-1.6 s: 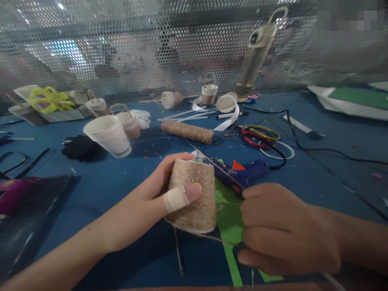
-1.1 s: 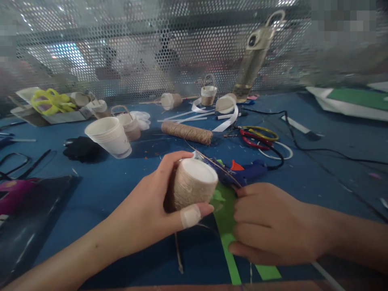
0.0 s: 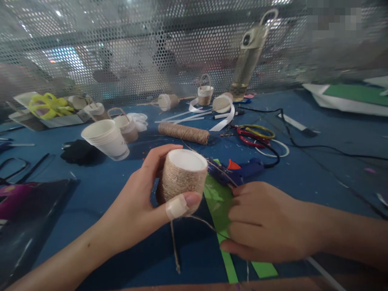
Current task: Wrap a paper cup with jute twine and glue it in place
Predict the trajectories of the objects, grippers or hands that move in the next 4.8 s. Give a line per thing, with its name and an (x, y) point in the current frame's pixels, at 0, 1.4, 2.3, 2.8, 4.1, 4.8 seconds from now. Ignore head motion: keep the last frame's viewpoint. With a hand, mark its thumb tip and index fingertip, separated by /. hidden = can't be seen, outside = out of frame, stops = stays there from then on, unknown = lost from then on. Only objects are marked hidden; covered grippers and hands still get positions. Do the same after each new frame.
twine-wrapped paper cup: (183, 179) hidden (195, 206) (199, 208) (202, 200) (198, 203)
jute twine strand: (221, 171) (221, 168) (215, 160) (221, 162) (223, 166) (222, 166)
right hand: (220, 241)/(247, 240) (220, 210)/(224, 213) (220, 199)/(219, 187) (232, 207)/(227, 197) (235, 218)/(230, 218) (230, 208)/(228, 215)

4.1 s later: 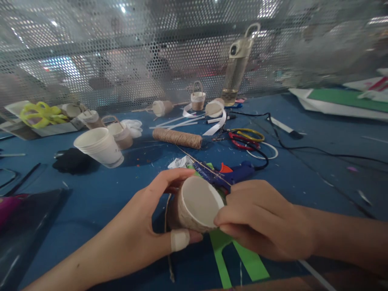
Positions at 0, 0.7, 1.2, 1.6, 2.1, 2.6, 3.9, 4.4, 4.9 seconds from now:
twine-wrapped paper cup: (194, 205) (190, 208) (180, 196) (148, 194) (161, 213) (185, 214) (154, 182) (156, 184) (133, 182)
red and yellow scissors: (244, 138) (244, 138) (244, 138) (244, 138) (244, 138) (244, 138) (287, 134) (281, 160) (270, 205)
jute twine strand: (212, 171) (212, 171) (211, 178) (215, 198) (216, 244) (231, 251) (198, 195) (197, 194) (183, 206)
left hand: (204, 234)/(196, 178) (207, 228)/(200, 182) (183, 181)/(179, 162) (148, 172)/(162, 143) (139, 202)/(176, 159) (185, 225)/(194, 173) (138, 159)/(165, 149) (141, 160)/(165, 150) (95, 172)/(149, 140)
right hand: (224, 221)/(220, 222) (221, 212)/(219, 219) (226, 198)/(214, 194) (239, 173)/(236, 175) (228, 186)/(223, 201) (251, 129)/(244, 130) (297, 139)/(292, 119) unknown

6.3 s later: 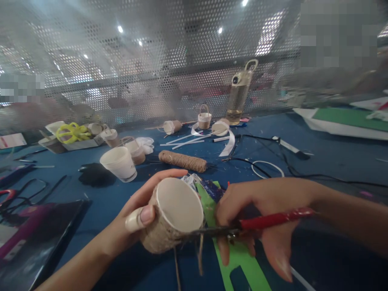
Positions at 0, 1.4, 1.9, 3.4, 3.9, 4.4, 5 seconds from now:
twine-wrapped paper cup: (172, 215) (172, 205) (172, 197) (172, 197) (166, 194) (165, 194) (161, 208)
red and yellow scissors: (246, 227) (225, 229) (236, 215) (231, 171) stops
blue hot glue gun: (216, 190) (216, 190) hidden (231, 201) (232, 195) (247, 181) (241, 179)
jute twine strand: (201, 252) (188, 216) hidden hidden hidden hidden hidden
left hand: (147, 207)/(183, 174) (189, 224)/(179, 169) (192, 210)/(176, 167) (188, 207)/(178, 169) (178, 189)/(171, 166) (180, 188)/(171, 165) (191, 248)/(159, 171)

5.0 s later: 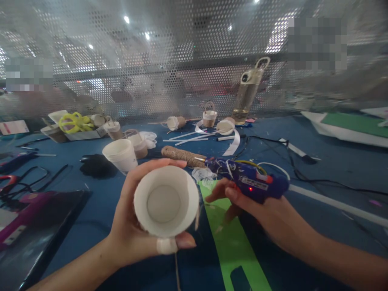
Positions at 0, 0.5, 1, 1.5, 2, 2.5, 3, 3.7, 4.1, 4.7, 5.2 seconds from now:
twine-wrapped paper cup: (166, 202) (138, 171) (174, 191) (178, 195) (177, 192) stops
blue hot glue gun: (249, 178) (239, 191) (280, 227) (279, 226) (281, 229) (284, 233) (284, 231) (285, 236) (286, 239) (285, 232) (284, 233)
left hand: (196, 245)/(166, 163) (135, 167)/(143, 142) (189, 192)/(177, 161) (195, 193)/(182, 165) (195, 195)/(180, 164) (197, 199)/(175, 158) (197, 199)/(175, 158) (195, 202)/(171, 157) (195, 199)/(172, 157) (196, 199)/(178, 159) (196, 199)/(178, 160)
right hand: (219, 187)/(216, 194) (216, 202)/(215, 200) (241, 218)/(257, 225) (239, 216)/(258, 223) unknown

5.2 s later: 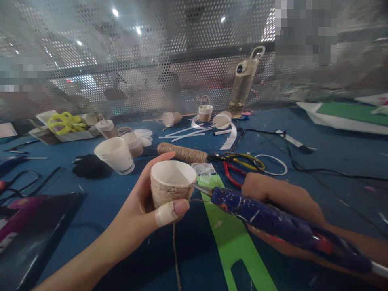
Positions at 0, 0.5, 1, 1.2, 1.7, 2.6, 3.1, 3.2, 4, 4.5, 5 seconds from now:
twine-wrapped paper cup: (172, 188) (173, 187) (173, 189) (173, 190) (174, 189) (182, 196) (185, 201) (185, 202) (192, 208) (192, 212) (195, 217)
blue hot glue gun: (284, 226) (282, 229) (284, 227) (283, 228) (284, 229) (283, 229) (270, 227) (270, 227) (266, 228) (262, 228) (258, 228)
left hand: (192, 195)/(174, 156) (195, 197)/(176, 157) (194, 193)/(176, 157) (196, 195)/(177, 158) (194, 195)/(176, 158) (201, 214)/(185, 166) (209, 227)/(196, 171) (209, 227)/(195, 171) (202, 243)/(204, 179) (203, 245)/(206, 182) (207, 250)/(205, 184)
right hand: (248, 213)/(262, 220) (244, 214)/(258, 219) (244, 212)/(259, 216) (245, 214)/(260, 220) (247, 214)/(260, 219) (245, 211)/(256, 217) (239, 205)/(248, 218) (239, 203)/(247, 216) (239, 209)/(240, 215) (240, 203)/(239, 218) (236, 202)/(236, 217)

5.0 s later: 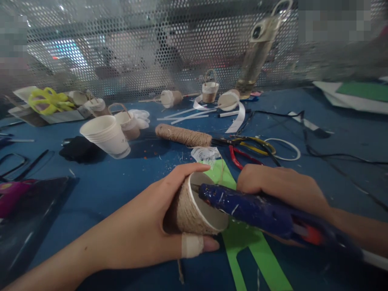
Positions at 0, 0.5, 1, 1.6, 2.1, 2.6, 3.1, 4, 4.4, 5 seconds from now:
twine-wrapped paper cup: (199, 205) (199, 207) (199, 210) (200, 213) (191, 189) (188, 184) (191, 192) (202, 195) stops
blue hot glue gun: (274, 218) (271, 220) (267, 221) (267, 223) (270, 207) (294, 209) (313, 203) (290, 200) (293, 201) (293, 203)
left hand: (213, 241)/(211, 168) (212, 244)/(216, 172) (212, 248)/(211, 174) (217, 254)/(213, 177) (208, 218)/(202, 160) (216, 204)/(196, 160) (216, 200)/(199, 167) (234, 206)/(215, 169) (234, 208)/(211, 165) (229, 203)/(209, 162)
right hand: (246, 188)/(246, 205) (245, 189)/(247, 207) (240, 201)/(246, 207) (242, 192)/(246, 209) (240, 191)/(246, 197) (248, 200)/(255, 198) (235, 201)/(257, 192) (229, 204)/(245, 194) (232, 208)/(248, 197) (231, 204)/(248, 195)

